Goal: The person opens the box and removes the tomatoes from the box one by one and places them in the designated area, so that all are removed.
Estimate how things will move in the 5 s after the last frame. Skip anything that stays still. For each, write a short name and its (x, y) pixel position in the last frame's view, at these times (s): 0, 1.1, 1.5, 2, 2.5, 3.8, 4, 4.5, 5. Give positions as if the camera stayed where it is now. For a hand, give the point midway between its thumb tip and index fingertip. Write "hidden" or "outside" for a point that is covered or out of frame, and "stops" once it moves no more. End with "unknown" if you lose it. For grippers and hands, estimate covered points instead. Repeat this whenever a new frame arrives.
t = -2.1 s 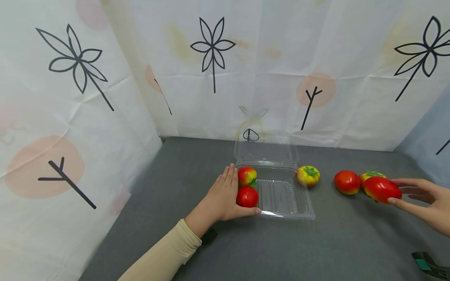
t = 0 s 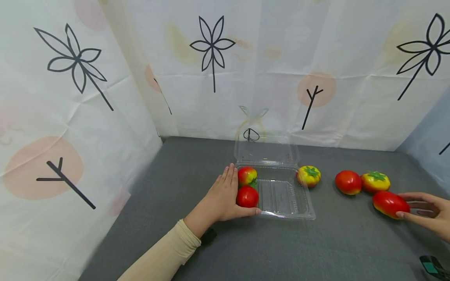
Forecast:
right hand: (402, 201) (400, 202) (401, 202) (403, 200) (403, 194) (276, 184) (266, 186) (252, 192) (251, 194)

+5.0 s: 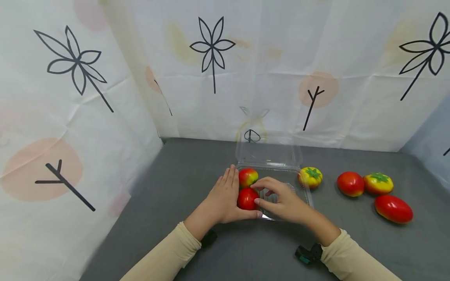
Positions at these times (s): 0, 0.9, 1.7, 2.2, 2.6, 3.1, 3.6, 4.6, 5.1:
round red tomato: (247, 199) (249, 199) (250, 200) (251, 200) (252, 200) (253, 199) (256, 199) (258, 197) (265, 191)
right hand: (252, 196) (251, 199) (251, 200) (253, 200) (252, 200) (252, 198) (254, 197) (257, 194) (264, 188)

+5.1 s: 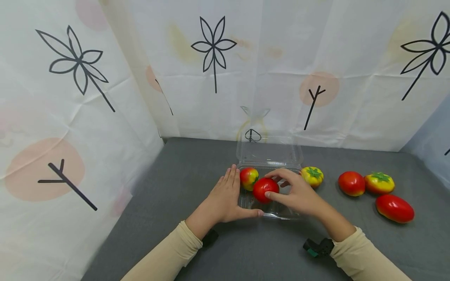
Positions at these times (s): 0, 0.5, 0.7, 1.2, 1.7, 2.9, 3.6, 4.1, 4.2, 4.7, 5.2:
round red tomato: (266, 190) (279, 180) (284, 177) (300, 177) (329, 175) (351, 185) (357, 194) (361, 201) (361, 203) (360, 205) (359, 206)
right hand: (265, 187) (279, 177) (285, 173) (302, 173) (333, 171) (355, 180) (359, 189) (364, 197) (363, 198) stops

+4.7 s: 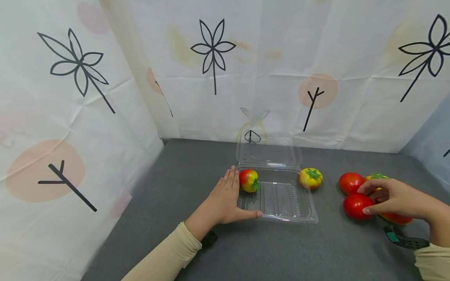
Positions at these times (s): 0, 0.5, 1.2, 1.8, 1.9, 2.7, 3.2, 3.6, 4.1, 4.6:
right hand: (362, 201) (361, 202) (355, 196) (331, 185) (325, 184) (278, 171) (258, 176) (254, 176) (254, 182) (253, 186)

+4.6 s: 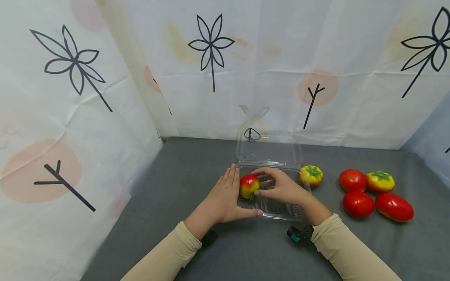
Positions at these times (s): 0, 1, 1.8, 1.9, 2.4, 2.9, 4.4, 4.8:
red and yellow tomato with green stem: (250, 187) (251, 186) (251, 184) (251, 183) (253, 178) (259, 172) (334, 177) (332, 186)
right hand: (253, 184) (252, 183) (253, 181) (254, 181) (256, 176) (265, 169) (340, 175) (338, 183)

